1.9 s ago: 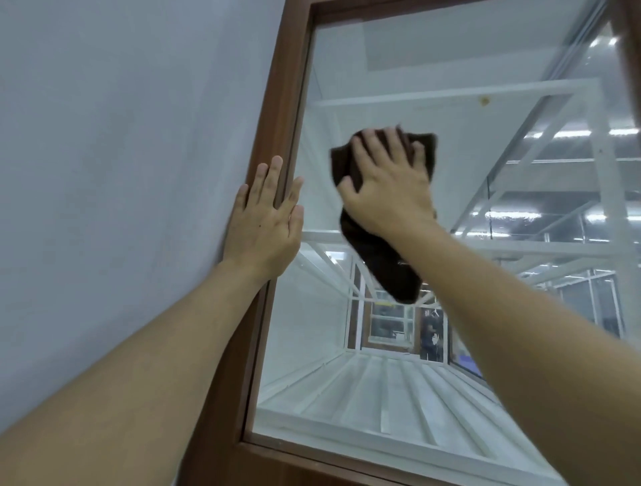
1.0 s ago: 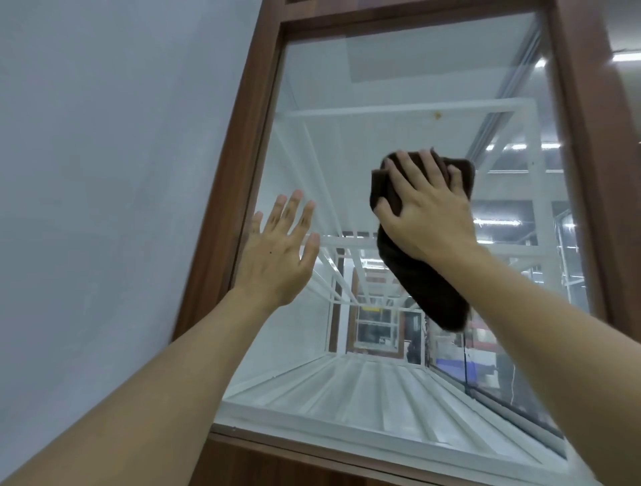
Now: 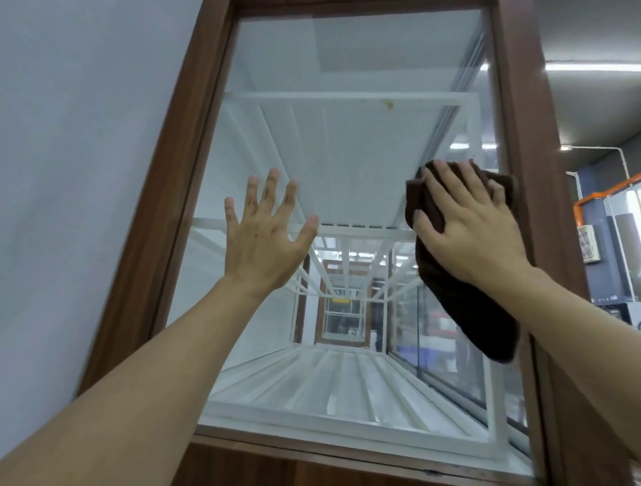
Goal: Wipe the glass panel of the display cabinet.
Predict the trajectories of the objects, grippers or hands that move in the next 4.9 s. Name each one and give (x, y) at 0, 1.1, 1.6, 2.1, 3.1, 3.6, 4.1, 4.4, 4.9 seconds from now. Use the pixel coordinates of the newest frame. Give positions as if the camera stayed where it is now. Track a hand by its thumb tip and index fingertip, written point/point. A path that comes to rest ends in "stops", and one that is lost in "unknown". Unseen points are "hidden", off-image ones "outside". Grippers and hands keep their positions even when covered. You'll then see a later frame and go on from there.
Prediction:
dark brown cloth: (465, 257) (472, 270) (468, 262) (474, 299) (438, 355) (403, 379) (370, 338) (402, 346) (343, 365)
left hand: (311, 217)/(288, 175) (343, 226)/(324, 186) (358, 240)/(340, 196) (365, 265)/(348, 220) (363, 300)/(345, 248) (324, 301)/(310, 253) (281, 300)/(271, 253) (250, 308)/(243, 260) (226, 314)/(221, 267)
right hand: (419, 214)/(428, 171) (429, 220)/(438, 176) (434, 214)/(443, 172) (439, 254)/(446, 206) (401, 339)/(410, 280) (366, 363)/(374, 300) (331, 319)/(348, 263) (358, 309)/(374, 254) (299, 328)/(316, 271)

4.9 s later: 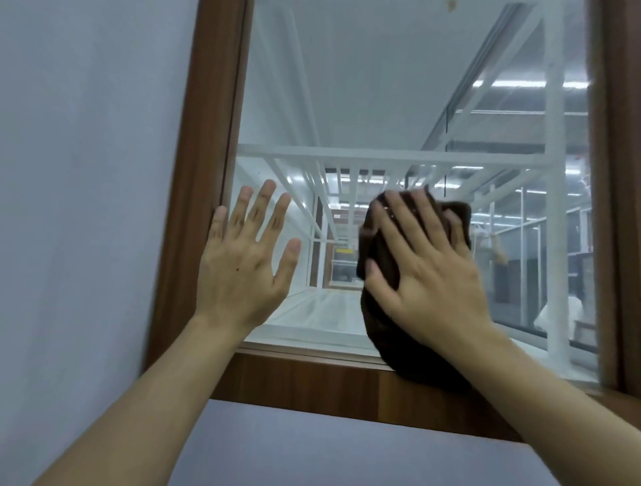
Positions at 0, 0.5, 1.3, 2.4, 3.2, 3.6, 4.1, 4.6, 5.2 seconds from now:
dark brown cloth: (415, 287) (380, 276) (315, 293) (366, 322) (496, 335) (530, 338) (548, 342) (565, 378) (561, 389)
left hand: (290, 240)/(278, 193) (259, 248)/(244, 197) (221, 252)/(220, 203) (288, 277)/(273, 225) (417, 282)/(399, 222) (443, 286)/(426, 225) (446, 288)/(429, 228) (453, 306)/(438, 243) (480, 332)/(466, 277)
right hand: (368, 252)/(382, 195) (341, 254)/(354, 197) (287, 307)/(280, 246) (356, 353)/(319, 342) (495, 370)/(447, 356) (536, 375)/(482, 358) (541, 379)/(498, 355) (553, 370)/(527, 358) (560, 396)/(525, 372)

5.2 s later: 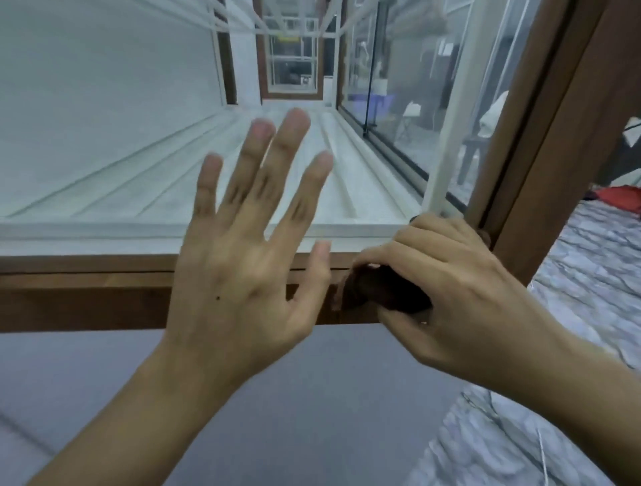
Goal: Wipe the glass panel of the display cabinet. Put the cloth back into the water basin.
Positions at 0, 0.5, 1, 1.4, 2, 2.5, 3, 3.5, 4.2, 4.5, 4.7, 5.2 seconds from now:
dark brown cloth: (393, 285) (392, 356) outside outside outside outside (622, 155) (541, 125) (437, 107) (416, 105) (408, 99) (393, 91)
left hand: (312, 232)/(301, 150) (313, 276)/(309, 194) (311, 373)/(301, 405) (539, 373)/(512, 464) outside outside (581, 137)/(560, 151) (514, 113)/(499, 124) (422, 102)/(417, 111) (405, 102)/(401, 110) (398, 96)/(395, 104) (386, 91)/(386, 98)
right hand: (386, 294)/(365, 266) (372, 331)/(353, 328) (422, 411)/(390, 463) outside/(565, 384) outside outside (610, 133)/(591, 149) (533, 112)/(522, 125) (433, 98)/(428, 107) (413, 97)/(409, 105) (406, 92)/(401, 99) (390, 87)/(388, 90)

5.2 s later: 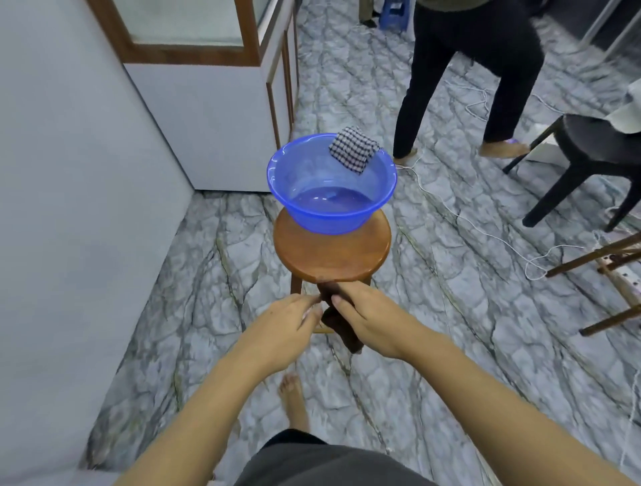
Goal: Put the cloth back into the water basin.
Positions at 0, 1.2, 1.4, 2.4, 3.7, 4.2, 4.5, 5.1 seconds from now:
dark brown cloth: (340, 319) (339, 211) (333, 206) (331, 198) (332, 198) (335, 215) (335, 231) (335, 208)
left hand: (318, 301)/(324, 299) (334, 218)/(330, 205) (320, 217)/(318, 199) (337, 186)/(326, 185) (329, 188)/(325, 188) (316, 204)/(317, 188) (300, 230)/(307, 217) (301, 211)/(303, 194)
right hand: (335, 290)/(325, 295) (345, 178)/(335, 177) (349, 180)/(343, 181) (350, 200)/(354, 194) (347, 198)/(350, 191) (351, 219)/(344, 215) (363, 225)/(362, 220) (369, 210)/(369, 201)

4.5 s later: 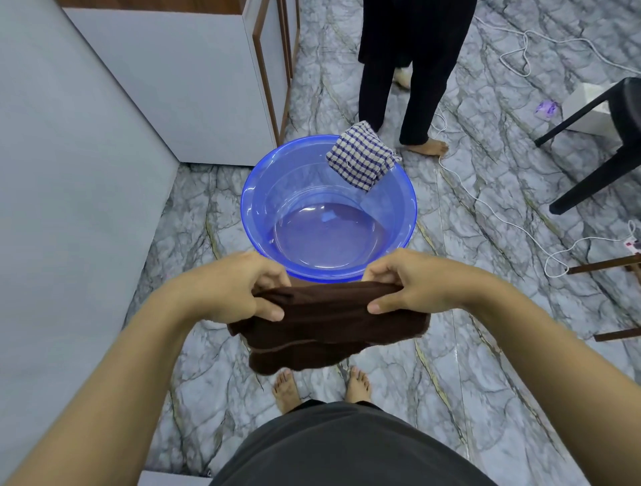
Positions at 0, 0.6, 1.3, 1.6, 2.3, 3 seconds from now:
dark brown cloth: (327, 321) (330, 276) (333, 260) (332, 260) (328, 270) (331, 270)
left hand: (279, 318)/(288, 299) (282, 278)/(285, 256) (285, 255)/(285, 247) (279, 250)/(285, 240) (285, 274)/(292, 252) (311, 273)/(312, 255)
right hand: (367, 309)/(366, 302) (376, 280)/(377, 263) (379, 260)/(372, 241) (375, 255)/(366, 224) (375, 272)/(361, 251) (352, 277)/(350, 251)

